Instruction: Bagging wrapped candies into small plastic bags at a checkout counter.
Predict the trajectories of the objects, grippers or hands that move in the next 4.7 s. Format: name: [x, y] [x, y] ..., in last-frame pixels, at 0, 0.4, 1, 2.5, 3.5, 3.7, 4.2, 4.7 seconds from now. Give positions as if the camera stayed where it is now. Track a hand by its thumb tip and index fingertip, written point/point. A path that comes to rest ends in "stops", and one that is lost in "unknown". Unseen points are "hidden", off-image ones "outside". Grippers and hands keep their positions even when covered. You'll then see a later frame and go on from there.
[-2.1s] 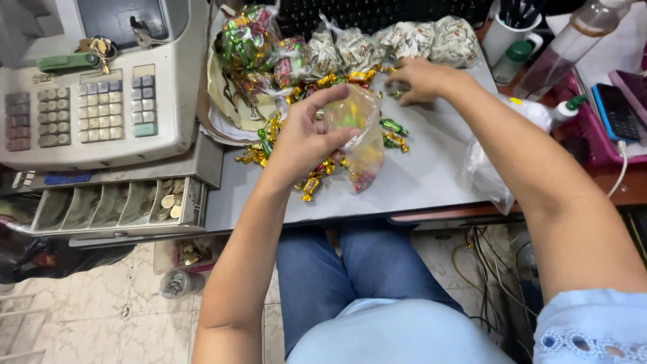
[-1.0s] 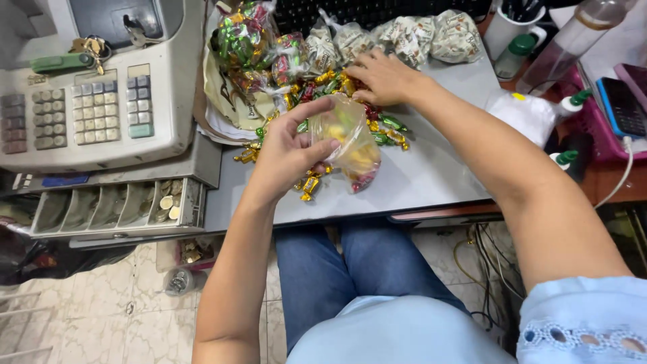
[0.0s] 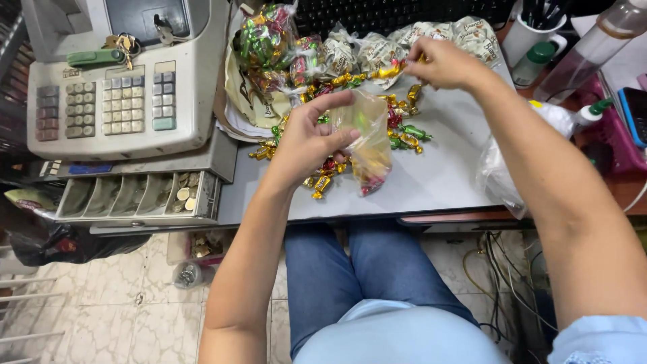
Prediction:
clear plastic candy bag: [366, 142] [372, 141] [368, 134] [372, 138] [353, 138] [366, 141] [363, 149] [376, 136]
red and gold wrapped candies: [404, 67] [379, 71] hidden hidden hidden hidden hidden hidden
green wrapped candy: hidden hidden hidden hidden [409, 107] [386, 104] hidden hidden
left hand: [358, 132]/[353, 97] [370, 120]/[359, 85] [362, 121]/[353, 84] [374, 132]/[367, 91] [353, 136]/[344, 90] [373, 136]/[367, 89] [363, 143]/[356, 98] [370, 129]/[361, 87]
right hand: [404, 69]/[411, 66] [393, 71]/[396, 56] [382, 77]/[355, 56] [422, 104]/[435, 100] [423, 119]/[419, 111] [409, 99]/[395, 94] [390, 99]/[374, 74] [413, 96]/[417, 90]

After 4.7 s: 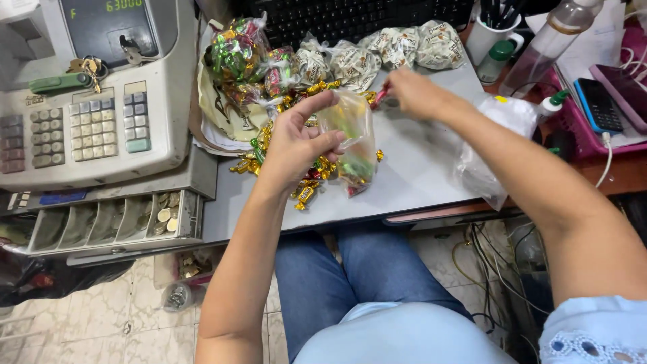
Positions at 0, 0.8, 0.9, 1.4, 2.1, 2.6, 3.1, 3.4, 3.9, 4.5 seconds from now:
clear plastic candy bag: [352, 142] [354, 145] [356, 148] [348, 148] [335, 150] [349, 156] [295, 150] [318, 149] [342, 164] [311, 177]
red and gold wrapped candies: [379, 97] [351, 91] [346, 95] [342, 126] hidden hidden hidden hidden hidden hidden
gold wrapped candies: hidden hidden hidden hidden [383, 115] [358, 94] hidden hidden hidden hidden
green and gold wrapped candies: hidden hidden hidden hidden hidden hidden hidden [363, 112] [342, 115] hidden
left hand: [344, 135]/[333, 94] [346, 128]/[335, 91] [352, 134]/[342, 93] [337, 145]/[330, 102] [326, 155]/[317, 107] [351, 142]/[340, 100] [291, 152]/[273, 100] [309, 157]/[293, 107] [332, 150]/[320, 109] [284, 194]/[275, 151]
right hand: [386, 99]/[390, 93] [360, 93]/[351, 94] [351, 97]/[345, 96] [328, 95]/[318, 82] [387, 122]/[386, 112] [356, 107]/[360, 94] [355, 127]/[347, 118] [382, 108]/[367, 109] [347, 91]/[338, 95] [342, 125]/[319, 118]

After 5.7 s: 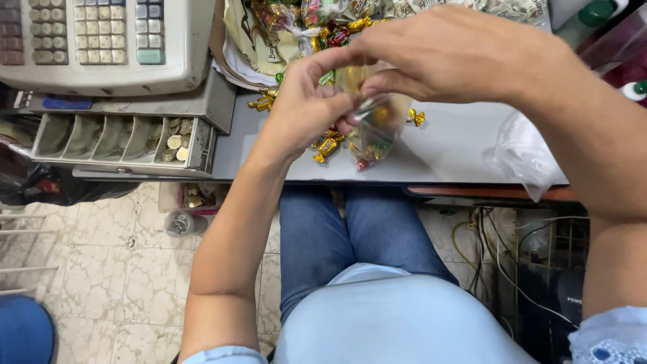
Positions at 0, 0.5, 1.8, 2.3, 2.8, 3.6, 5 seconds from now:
clear plastic candy bag: [374, 119] [379, 138] [291, 216] [371, 272] [372, 249] [369, 231] outside
left hand: [363, 98]/[367, 59] [344, 135]/[420, 162] [342, 239]/[341, 234] [362, 255]/[361, 256] [356, 230]/[373, 218] [368, 232]/[369, 231] [486, 87]/[480, 48]
right hand: [366, 94]/[351, 64] [378, 137]/[391, 122] [361, 254]/[352, 256] [371, 243]/[364, 244] [371, 224]/[388, 218] [371, 232]/[366, 227] [567, 142]/[565, 142]

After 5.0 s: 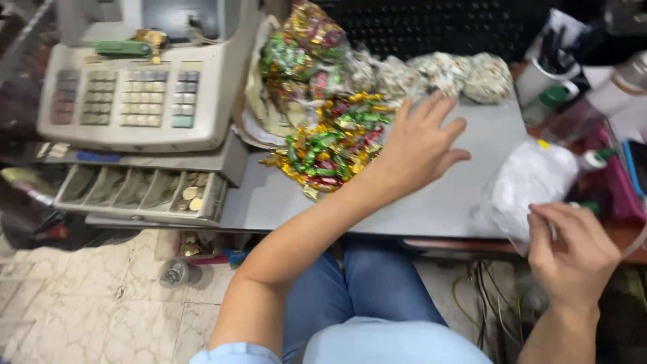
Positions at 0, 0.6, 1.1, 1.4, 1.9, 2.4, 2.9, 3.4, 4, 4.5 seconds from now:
clear plastic candy bag: hidden hidden [515, 234] [499, 220] [435, 258] [416, 234] [412, 226] [396, 235] [368, 236] [353, 256]
left hand: [465, 158]/[457, 128] [515, 231]/[506, 232] [522, 248]/[512, 248] [447, 230]/[441, 239] [406, 237]/[394, 223] [382, 259]/[382, 261] [361, 234]/[356, 213] [336, 233]/[328, 211] [399, 261]/[371, 251] [353, 236]/[345, 249]
right hand: [538, 207]/[536, 207] [580, 236]/[573, 228] [527, 239]/[512, 229] [518, 205]/[507, 202] [420, 259]/[412, 198] [452, 186]/[458, 187] [474, 189]/[485, 178] [454, 224]/[460, 189] [388, 250]/[405, 206] [368, 148]/[365, 135]

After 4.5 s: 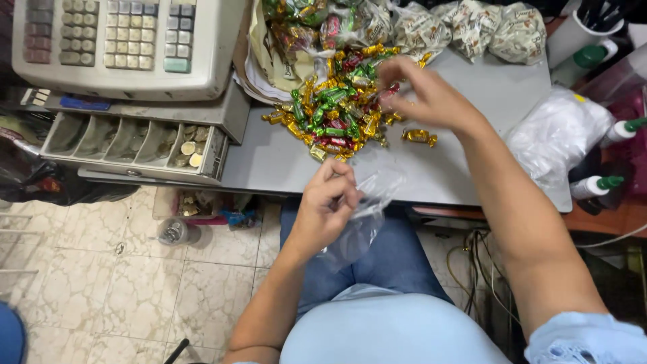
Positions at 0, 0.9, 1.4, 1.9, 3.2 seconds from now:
clear plastic candy bag: [362, 214] [380, 145] [370, 162] [365, 192] [359, 178]
red and gold wrapped candies: hidden [398, 17] [366, 104] [375, 162] [369, 138]
left hand: [362, 193]/[354, 207] [377, 113]/[381, 109] [374, 116]/[364, 81] [371, 167]/[376, 128] [372, 145]/[366, 110]
right hand: [382, 99]/[380, 85] [399, 26]/[396, 10] [378, 115]/[379, 108] [325, 88]/[348, 53] [367, 68]/[373, 58]

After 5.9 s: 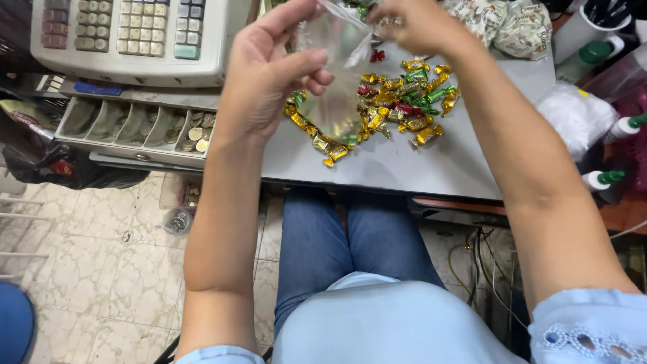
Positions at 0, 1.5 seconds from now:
clear plastic candy bag: [336, 71] [278, 73]
left hand: [331, 62]/[320, 4] [277, 31]/outside
right hand: [377, 34]/[367, 21] [348, 92]/[326, 72]

